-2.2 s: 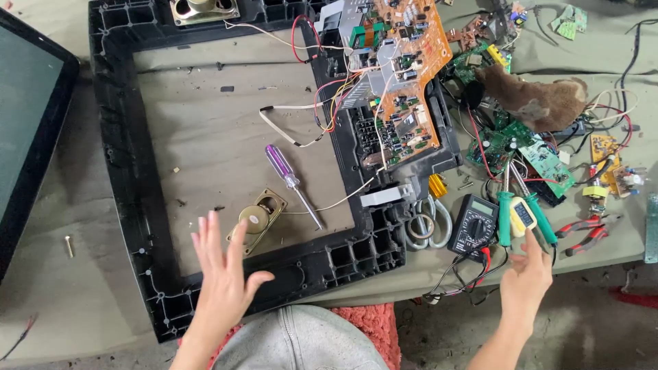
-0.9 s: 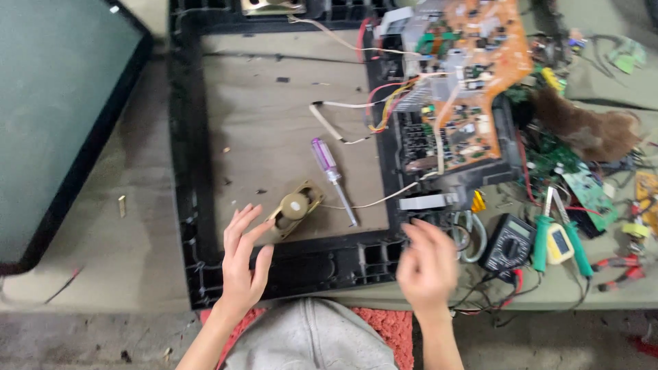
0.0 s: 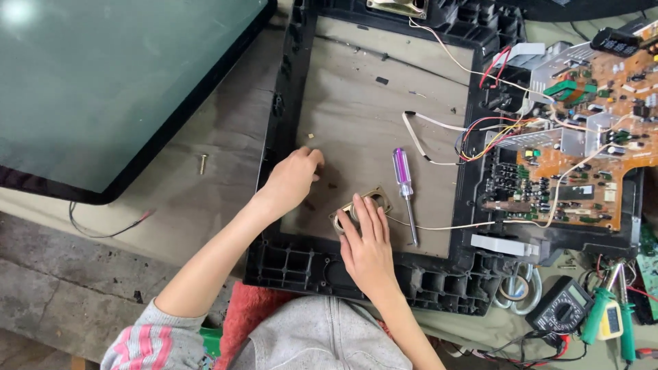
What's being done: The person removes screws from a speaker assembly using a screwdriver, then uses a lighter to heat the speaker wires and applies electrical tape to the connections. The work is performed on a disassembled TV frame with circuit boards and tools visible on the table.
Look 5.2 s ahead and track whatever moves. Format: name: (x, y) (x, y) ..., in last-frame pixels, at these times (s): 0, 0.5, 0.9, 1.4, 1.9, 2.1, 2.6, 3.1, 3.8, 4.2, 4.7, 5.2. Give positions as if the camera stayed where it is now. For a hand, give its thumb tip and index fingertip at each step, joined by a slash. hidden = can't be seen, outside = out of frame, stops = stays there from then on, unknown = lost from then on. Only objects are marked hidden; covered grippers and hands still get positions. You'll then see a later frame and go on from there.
purple-handled screwdriver: (406, 191) (406, 191) (406, 191) (406, 191) (406, 191) (406, 191) (406, 191) (406, 191) (422, 200) (408, 245) (425, 267) (486, 297)
left hand: (316, 182)/(314, 168) (325, 196)/(324, 189) (314, 207)/(322, 181) (331, 198)/(345, 190) (318, 200)/(331, 190) (320, 201)/(329, 193) (186, 174)/(184, 161) (192, 176)/(191, 163) (350, 244)/(342, 203) (376, 229)/(373, 196) (346, 197)/(365, 204) (366, 234)/(357, 198)
right hand: (342, 234)/(338, 211) (343, 233)/(339, 211) (340, 234)/(337, 211) (339, 235)/(336, 214) (338, 236)/(335, 214) (338, 236)/(336, 214) (339, 234)/(335, 214) (392, 225)/(385, 206) (416, 220)/(412, 219) (388, 261)/(399, 273) (407, 278)/(409, 291) (476, 304)/(475, 307)

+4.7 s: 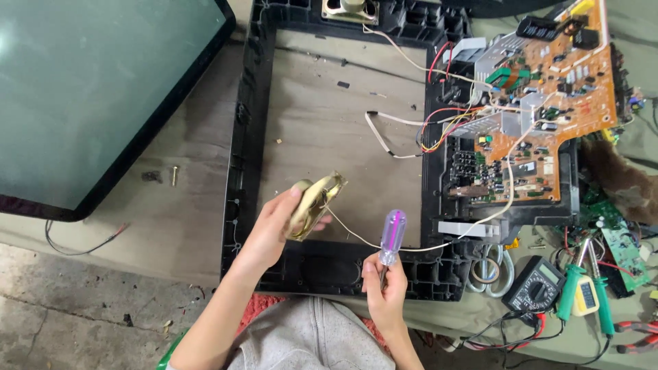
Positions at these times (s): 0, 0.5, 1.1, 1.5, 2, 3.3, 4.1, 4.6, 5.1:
purple-handled screwdriver: (389, 254) (447, 277) (532, 246) hidden hidden hidden hidden hidden hidden
small oval brass-colored speaker: (314, 206) (322, 208) stops
black plastic TV frame with circuit board: (345, 139) (345, 139) (345, 139) (346, 149) (342, 150) (373, 180) (369, 180) (364, 189) (374, 195)
left hand: (299, 190)/(322, 196) (329, 226)/(317, 193) (334, 219)/(320, 179) (262, 199)/(231, 163) (223, 184)/(217, 155) (242, 94)/(232, 77) (241, 56)/(244, 84) (213, 89)/(218, 110) (214, 184)/(222, 187)
right hand: (369, 264)/(371, 276) (433, 281)/(433, 285) (526, 251)/(536, 239) (554, 237)/(560, 222) (572, 211)/(547, 229) (513, 277)/(566, 277) (468, 301)/(489, 298) (492, 297)/(501, 293) (536, 248)/(548, 232)

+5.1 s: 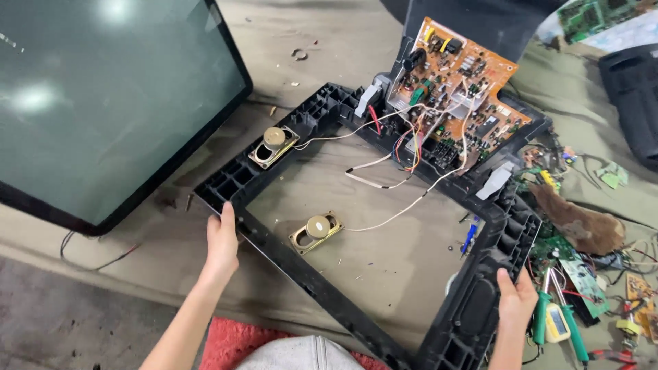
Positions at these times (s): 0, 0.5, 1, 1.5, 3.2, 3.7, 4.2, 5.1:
black plastic TV frame with circuit board: (362, 228) (373, 234) (377, 231) (379, 232) (408, 227) (408, 227) (408, 227) (388, 234)
left hand: (226, 205)/(230, 212) (245, 270)/(236, 278) (270, 282)/(243, 300) (298, 313)/(299, 281) unknown
right hand: (502, 270)/(511, 256) (511, 235)/(513, 226) (547, 243)/(538, 236) (536, 310)/(550, 322) outside unknown

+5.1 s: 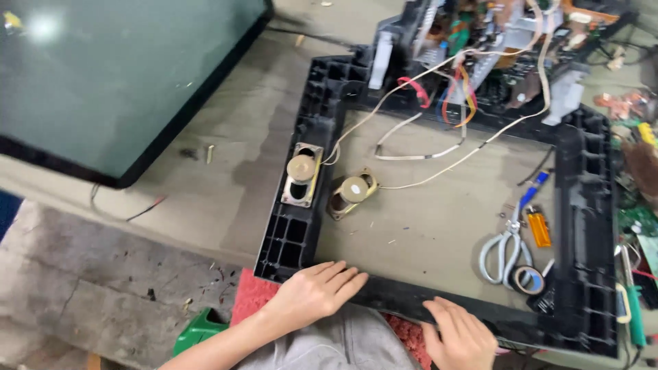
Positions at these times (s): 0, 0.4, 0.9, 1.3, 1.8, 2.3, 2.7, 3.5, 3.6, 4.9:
purple-handled screwdriver: hidden (588, 248) (577, 240) (580, 226) (584, 369) (602, 329) (367, 207) (465, 260) (471, 278) (351, 197)
small oval brass-colored speaker: (353, 192) (353, 192) (353, 192) (353, 192) (353, 192) (353, 192) (353, 192) (385, 204) (388, 198) (388, 198)
black plastic TV frame with circuit board: (437, 206) (457, 205) (491, 204) (482, 202) (459, 202) (431, 196) (387, 189) (436, 192) stops
left hand: (343, 283)/(361, 276) (376, 304)/(362, 262) (407, 306)/(383, 253) (402, 311)/(383, 261) (376, 310)/(365, 282) (356, 304)/(353, 276) (258, 208)/(264, 200) (387, 220)/(381, 188) (358, 183)/(361, 168) (331, 193)/(353, 169)
right hand: (427, 313)/(428, 301) (466, 311)/(501, 296) (577, 262)/(572, 260) (575, 222)/(573, 250) (609, 343)/(594, 343) (648, 343)/(607, 307) (346, 210)/(360, 201) (451, 251)/(460, 249) (454, 271)/(461, 267) (346, 216)/(346, 213)

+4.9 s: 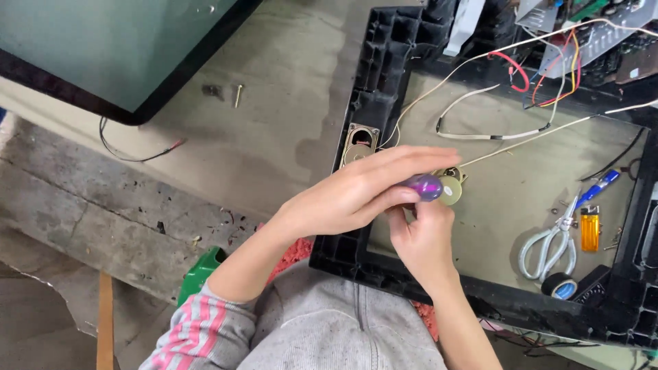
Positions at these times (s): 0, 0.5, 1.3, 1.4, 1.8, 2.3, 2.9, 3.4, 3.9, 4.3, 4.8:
purple-handled screwdriver: (422, 188) (412, 186) (417, 196) (419, 194) (418, 196) (410, 197) (396, 203) hidden hidden hidden (398, 200)
left hand: (415, 192)/(450, 163) (408, 186)/(444, 171) (423, 205)/(459, 183) (424, 202)/(463, 182) (423, 202)/(460, 184) (418, 207)/(450, 189) (415, 211)/(454, 201) (464, 229)/(433, 251) (424, 179)/(405, 224) (436, 201)/(447, 222) (426, 216)/(445, 198)
right hand: (399, 201)/(400, 198) (395, 199)/(400, 197) (395, 192)/(401, 199) (397, 195)/(402, 201) (397, 199)/(400, 206) (387, 197)/(389, 200) (379, 199)/(383, 187) (390, 214)/(392, 214) (386, 216)/(396, 228) (401, 196)/(401, 197) (372, 213)/(389, 187)

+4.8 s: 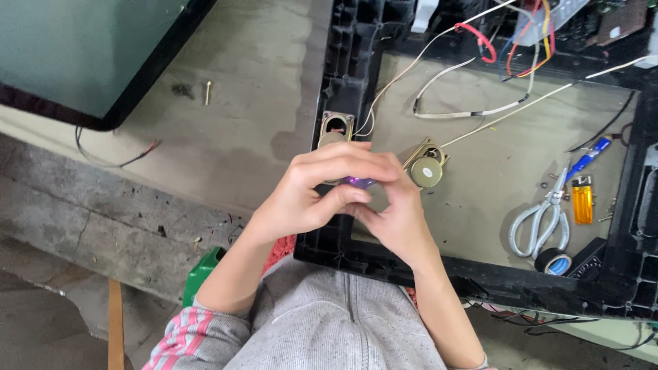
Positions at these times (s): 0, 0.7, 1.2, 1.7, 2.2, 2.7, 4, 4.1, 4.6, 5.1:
purple-handled screwdriver: (358, 182) (352, 187) (352, 188) (354, 193) (365, 194) (367, 191) (356, 191) (355, 194) (354, 190) (363, 180)
left hand: (375, 196)/(394, 175) (352, 194)/(371, 173) (357, 207)/(375, 167) (361, 214)/(373, 178) (365, 208)/(386, 174) (360, 206)/(386, 170) (358, 208)/(374, 176) (365, 219)/(367, 178) (348, 196)/(379, 171) (353, 210)/(358, 159)
right hand: (340, 198)/(355, 170) (352, 191)/(343, 178) (357, 193)/(352, 177) (349, 193)/(347, 173) (350, 197)/(364, 176) (355, 195)/(363, 174) (351, 195)/(344, 175) (342, 199)/(338, 170) (355, 193)/(345, 174) (354, 187)/(354, 167)

